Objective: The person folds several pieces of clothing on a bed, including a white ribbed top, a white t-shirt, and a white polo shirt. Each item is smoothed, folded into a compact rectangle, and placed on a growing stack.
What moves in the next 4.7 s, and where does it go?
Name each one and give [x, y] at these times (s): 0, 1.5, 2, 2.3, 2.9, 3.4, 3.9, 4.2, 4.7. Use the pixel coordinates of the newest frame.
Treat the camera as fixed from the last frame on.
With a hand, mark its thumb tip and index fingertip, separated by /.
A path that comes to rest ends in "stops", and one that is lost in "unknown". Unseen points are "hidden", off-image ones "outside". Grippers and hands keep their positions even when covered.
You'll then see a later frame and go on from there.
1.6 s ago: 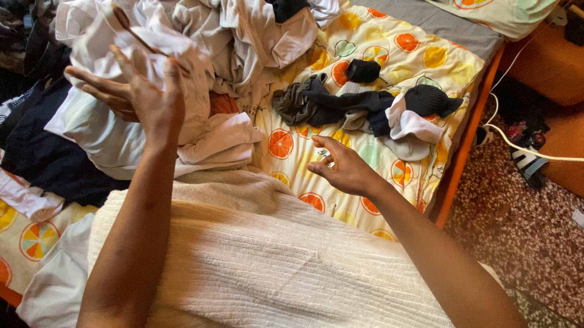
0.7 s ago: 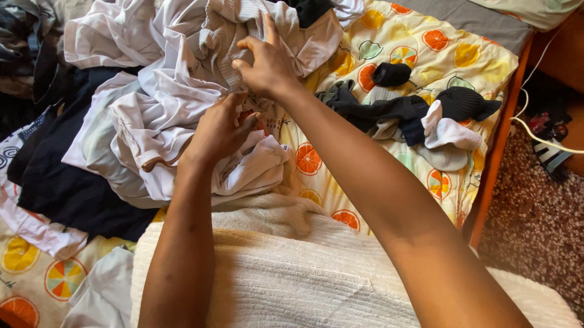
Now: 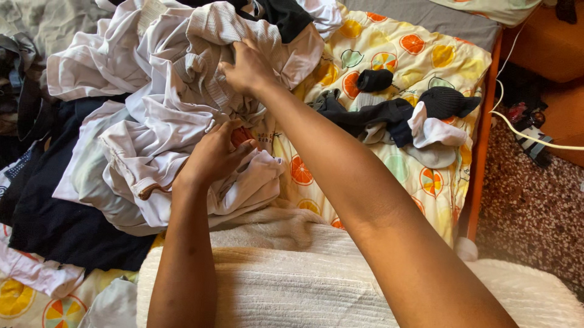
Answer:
white ribbed tank top: [219, 59] [269, 136] [333, 159] [334, 184] [400, 162] [368, 170] [375, 199] [410, 192] [313, 187]
left hand: [254, 144]/[239, 122] [235, 138]/[239, 138] [284, 131]/[289, 118] [396, 230]/[403, 217] [375, 230]/[349, 156] [314, 160]/[329, 153] [347, 216]/[369, 222] [344, 184]/[353, 175] [232, 125]/[254, 118]
right hand: [220, 65]/[239, 41] [393, 227]/[361, 225] [388, 153]/[381, 166] [352, 190]/[341, 189] [447, 144]/[418, 140] [390, 168]/[366, 168] [344, 196]/[330, 192] [391, 157]/[370, 156] [382, 196]/[367, 198]

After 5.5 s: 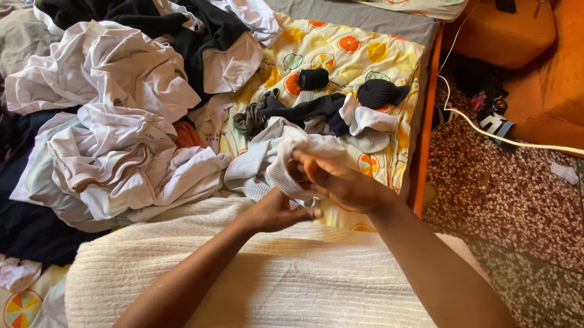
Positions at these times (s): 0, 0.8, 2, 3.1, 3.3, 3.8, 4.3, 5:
white ribbed tank top: [278, 159] [261, 153] [281, 156] [291, 168] [291, 159] [280, 163] [285, 167] [299, 160]
left hand: [316, 210]/[316, 190] [185, 115]/[245, 113] [269, 158]/[290, 153] [284, 169]/[288, 145] [251, 146]/[266, 122] [219, 132]/[271, 121] [224, 123]/[249, 120] [232, 131]/[243, 111]
right hand: [308, 165]/[282, 161] [311, 153]/[299, 157] [340, 141]/[313, 133] [367, 123]/[331, 155] [377, 109]/[348, 131] [293, 169]/[290, 165] [325, 148]/[313, 148] [352, 138]/[350, 114]

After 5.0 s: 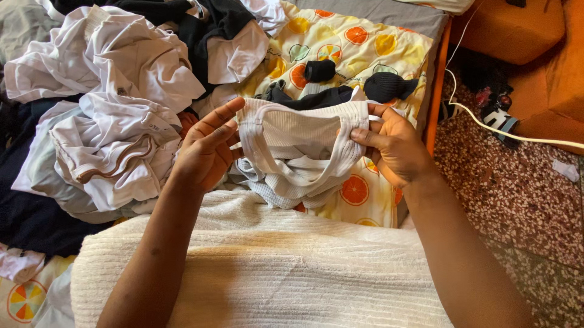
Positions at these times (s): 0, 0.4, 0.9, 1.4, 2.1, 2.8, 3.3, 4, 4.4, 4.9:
white ribbed tank top: [301, 153] [299, 163] [282, 149] [266, 146] [290, 146] [294, 166] [297, 165] [330, 157] [328, 149] [330, 113]
left hand: [232, 122]/[244, 102] [288, 161]/[293, 145] [234, 124]/[244, 116] [115, 85]/[133, 66] [164, 92]/[180, 88] [280, 155]/[296, 139] [277, 153]/[277, 125] [272, 188]/[256, 128] [215, 123]/[209, 114] [219, 58]/[235, 69]
right hand: [356, 130]/[354, 105] [331, 133]/[321, 125] [284, 219]/[268, 178] [326, 138]/[319, 141] [344, 140]/[390, 90] [296, 156]/[290, 151] [314, 139]/[304, 139] [440, 83]/[446, 76] [460, 78]/[471, 84] outside

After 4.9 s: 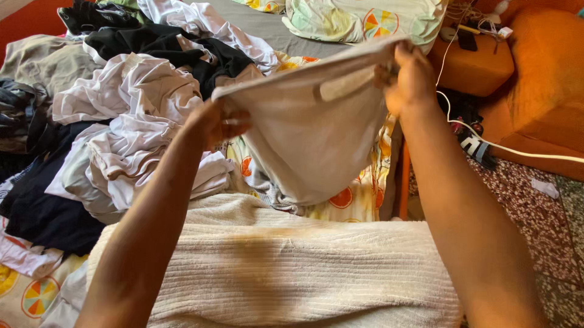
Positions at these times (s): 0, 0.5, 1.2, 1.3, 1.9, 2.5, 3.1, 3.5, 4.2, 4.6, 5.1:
white ribbed tank top: [310, 132] [306, 46] [240, 161] [240, 160] [248, 160] [287, 144] [286, 161] [282, 157] [283, 177] stops
left hand: [226, 95]/[238, 104] [161, 28]/[179, 21] [179, 142]/[179, 136] [180, 143]/[180, 137] [180, 145]/[184, 143] [195, 155]/[200, 157] [211, 175]/[202, 169] [197, 143]/[198, 142] [224, 156]/[221, 157] [233, 159]/[224, 138] [222, 163]/[228, 157]
right hand: [402, 42]/[398, 40] [468, 8]/[451, 22] [298, 167]/[302, 165] [298, 167]/[301, 164] [317, 150]/[319, 146] [374, 127]/[364, 125] [347, 171]/[355, 179] [361, 149]/[362, 151] [343, 168]/[351, 162] [321, 145]/[325, 137] [335, 142]/[338, 132]

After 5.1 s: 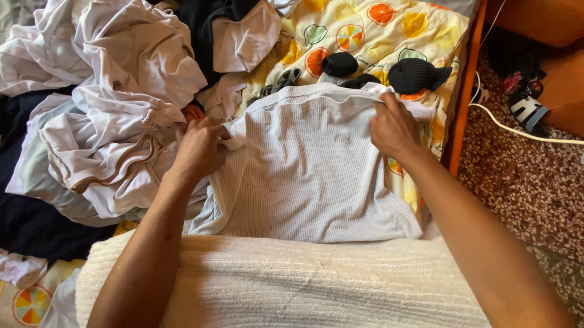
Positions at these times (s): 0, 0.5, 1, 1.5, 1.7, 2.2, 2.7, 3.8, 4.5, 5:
white ribbed tank top: [301, 166] [298, 182] [299, 182] [298, 183] [298, 183] [302, 163] [302, 165] [299, 166] outside [295, 129]
left hand: [220, 148]/[228, 138] [178, 145]/[178, 136] [205, 150]/[195, 147] [197, 141]/[183, 140] [189, 150]/[184, 146] [121, 105]/[110, 126] [126, 106]/[139, 114] [143, 108]/[153, 103] outside [141, 150]/[150, 131]
right hand: [370, 120]/[376, 106] [422, 176]/[437, 164] [401, 155]/[413, 155] [409, 163]/[410, 157] [429, 139]/[427, 130] [506, 119]/[514, 124] [492, 92]/[478, 101] [472, 96]/[463, 88] outside [473, 147]/[460, 141]

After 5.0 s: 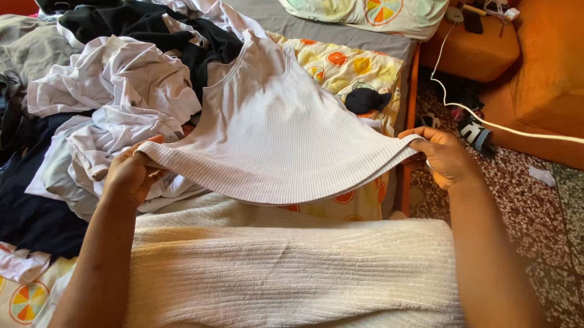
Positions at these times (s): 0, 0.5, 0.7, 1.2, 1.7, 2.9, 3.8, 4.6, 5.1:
white ribbed tank top: [274, 132] [272, 135] [275, 132] [277, 124] [296, 179] [295, 145] [288, 122] [291, 119] [289, 162]
left hand: [154, 152]/[162, 139] [159, 170]/[168, 155] [174, 173]/[175, 149] [136, 146]/[133, 142] [146, 187]/[153, 186] [210, 151]/[214, 149] [195, 128]/[197, 131] [197, 125]/[202, 127] [207, 140]/[212, 145]
right hand: [410, 141]/[401, 138] [398, 172]/[391, 170] [393, 173]/[388, 165] [440, 140]/[442, 130] [458, 171]/[446, 163] [382, 154]/[384, 158] [372, 133]/[378, 128] [393, 116]/[390, 116] [381, 123]/[377, 120]

